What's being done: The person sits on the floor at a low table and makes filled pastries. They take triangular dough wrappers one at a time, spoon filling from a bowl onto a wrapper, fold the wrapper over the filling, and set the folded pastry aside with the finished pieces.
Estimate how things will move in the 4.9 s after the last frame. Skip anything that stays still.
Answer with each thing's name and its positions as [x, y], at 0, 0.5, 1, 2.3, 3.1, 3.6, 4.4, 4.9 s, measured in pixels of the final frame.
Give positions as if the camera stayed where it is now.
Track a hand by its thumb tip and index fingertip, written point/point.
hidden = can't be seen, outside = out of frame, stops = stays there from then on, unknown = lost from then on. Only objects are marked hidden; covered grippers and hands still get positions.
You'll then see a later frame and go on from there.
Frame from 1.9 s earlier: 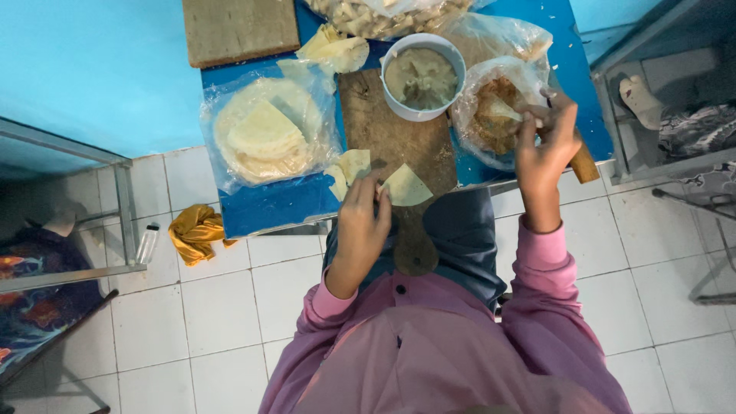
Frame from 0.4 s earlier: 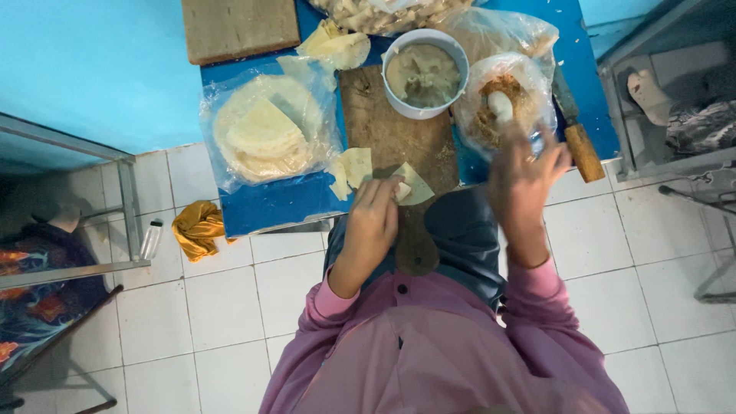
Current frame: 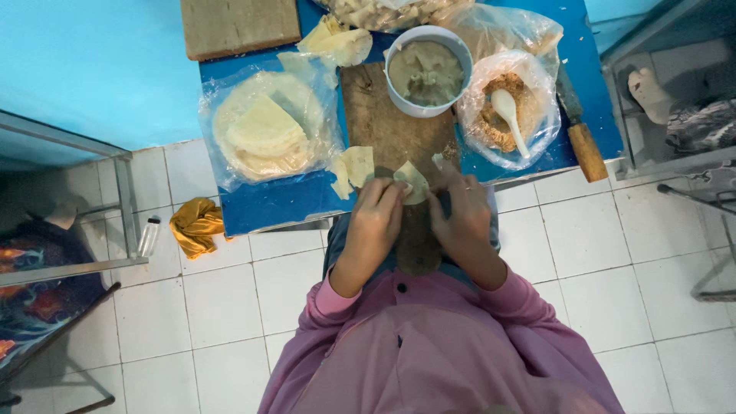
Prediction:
triangular dough wrapper: [411, 183] [405, 175] [401, 174] [405, 166] [407, 153] hidden hidden hidden
triangular dough wrapper: [360, 163] [360, 163] [360, 163] [360, 163] [365, 165] [379, 176] [408, 175] [401, 172]
left hand: [399, 199]/[403, 185] [398, 200]/[399, 185] [396, 205]/[398, 189] [397, 174]/[398, 170] [356, 158]/[362, 141] [384, 166]/[382, 157] [392, 182]/[393, 147] [388, 181]/[385, 153]
right hand: [432, 194]/[440, 161] [409, 196]/[422, 165] [413, 195]/[412, 166] [411, 178]/[411, 149] [412, 162]/[409, 120] [457, 122]/[440, 58] [448, 115]/[446, 99] [418, 175]/[405, 152]

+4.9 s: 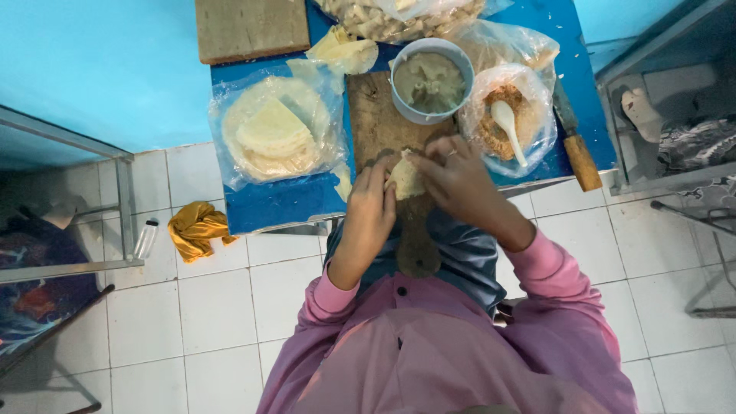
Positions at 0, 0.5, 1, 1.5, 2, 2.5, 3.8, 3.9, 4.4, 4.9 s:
white plastic spoon: [507, 125] [507, 125] [505, 123] [506, 126] [529, 122] [516, 137] [503, 145] [470, 161] [420, 184] [513, 131]
left hand: [392, 185]/[390, 158] [391, 187]/[395, 175] [391, 185]/[393, 167] [390, 185]/[394, 168] [388, 187]/[391, 171] [389, 186]/[391, 170] [387, 187]/[387, 169] [387, 187]/[387, 168] [390, 183]/[388, 165] [390, 187]/[396, 168]
right hand: [422, 181]/[410, 158] [410, 191]/[408, 157] [509, 155]/[521, 125] [520, 154]/[528, 119] [553, 133]/[567, 108] [547, 147]/[567, 122] [538, 154]/[559, 134] [507, 168]/[525, 145] [457, 209]/[456, 203] [525, 158]/[539, 146]

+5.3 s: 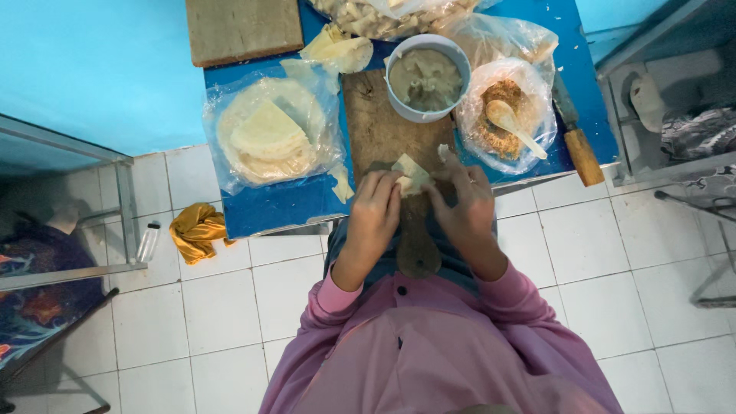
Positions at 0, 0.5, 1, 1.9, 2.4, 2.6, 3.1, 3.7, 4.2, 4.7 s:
triangular dough wrapper: [409, 176] [410, 175] [402, 167] [402, 167] [400, 165] [399, 164] [402, 162] [398, 156] [400, 157] hidden
left hand: [398, 187]/[399, 173] [399, 189]/[400, 179] [398, 191]/[399, 177] [397, 188]/[398, 180] [394, 187]/[397, 176] [394, 188]/[398, 178] [392, 172]/[395, 165] [387, 158]/[389, 145] [280, 159]/[276, 149] [283, 154]/[271, 132]
right hand: [430, 185]/[444, 151] [432, 180]/[448, 138] [412, 185]/[428, 149] [411, 189]/[413, 163] [410, 184]/[406, 159] [409, 184]/[405, 151] [409, 174]/[404, 144] [411, 165]/[406, 132] [400, 169]/[392, 128] [445, 29]/outside

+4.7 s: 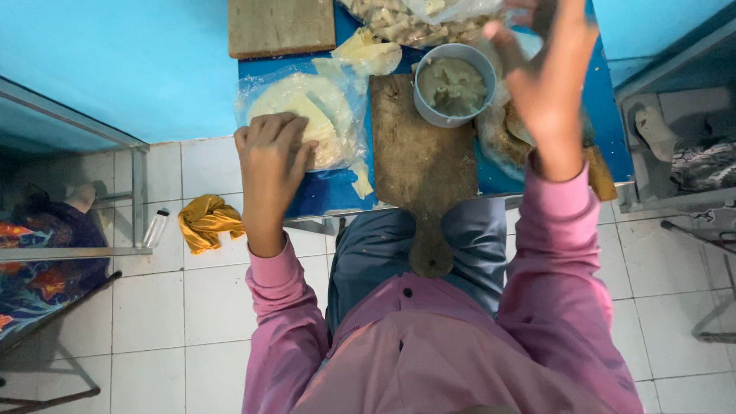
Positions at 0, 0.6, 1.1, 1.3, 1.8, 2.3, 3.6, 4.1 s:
small stack of triangular wrappers: hidden [305, 123] [273, 102] [407, 180] [412, 185] [408, 190] [374, 176] [374, 176]
triangular dough wrapper: hidden hidden hidden hidden hidden [412, 163] [447, 150] [443, 169]
left hand: [313, 145]/[304, 122] [295, 115]/[292, 114] [261, 122]/[259, 120] [395, 194]/[395, 181] [415, 197]/[414, 191] [411, 184]/[399, 156] [426, 171]/[431, 159] [420, 197]/[429, 182]
right hand: [486, 36]/outside [425, 168]/[426, 144] [466, 174]/[468, 155] [469, 179]/[473, 159] [440, 198]/[444, 172] [433, 161]/[438, 138] [472, 166]/[464, 148] [461, 136]/[462, 122]

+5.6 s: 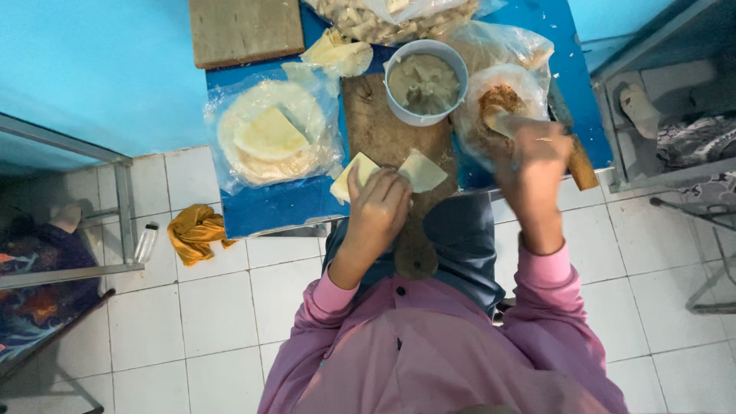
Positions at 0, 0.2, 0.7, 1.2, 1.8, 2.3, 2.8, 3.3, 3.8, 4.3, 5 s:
white plastic spoon: [501, 122] [509, 125] [517, 122] [516, 128] [432, 172] [521, 130] stops
triangular dough wrapper: [422, 173] [420, 174] [425, 173] [424, 173] [423, 172] [426, 173] [423, 172] [419, 165] [418, 163] stops
left hand: [408, 194]/[406, 182] [405, 187]/[394, 171] [408, 178]/[401, 170] [405, 182]/[401, 167] [405, 182]/[402, 168] [415, 182]/[412, 170] [409, 192]/[417, 178] [409, 191]/[415, 174] [417, 196]/[414, 183] [412, 182]/[413, 176] [409, 182]/[413, 168]
right hand: [488, 151]/[499, 131] [519, 151]/[533, 124] [532, 130]/[543, 117] [543, 130]/[564, 114] [469, 187]/[475, 184] [527, 150]/[547, 137] [442, 180]/[453, 170] [425, 186]/[436, 161] [431, 185]/[427, 155] [427, 176]/[427, 142] [427, 174]/[421, 139]

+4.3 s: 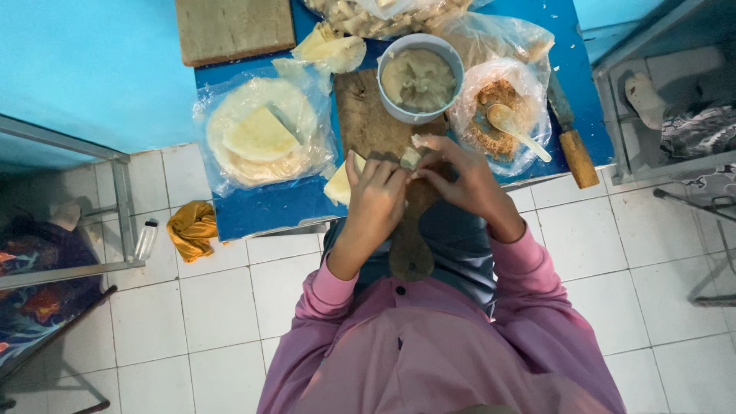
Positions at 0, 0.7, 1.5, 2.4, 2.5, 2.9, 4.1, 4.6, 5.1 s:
small stack of triangular wrappers: [344, 181] [344, 181] [344, 181] [375, 188] [376, 189] [376, 188] [376, 188] [380, 191] [368, 190]
triangular dough wrapper: [411, 159] [409, 158] [406, 158] hidden hidden hidden [481, 73] hidden hidden
left hand: [406, 181]/[406, 175] [403, 181]/[406, 167] [394, 168]/[399, 151] [371, 193]/[365, 189] [373, 197]/[366, 191] [370, 196]/[367, 191] [379, 190]/[374, 187] [375, 183]/[373, 180] [350, 164]/[348, 162]

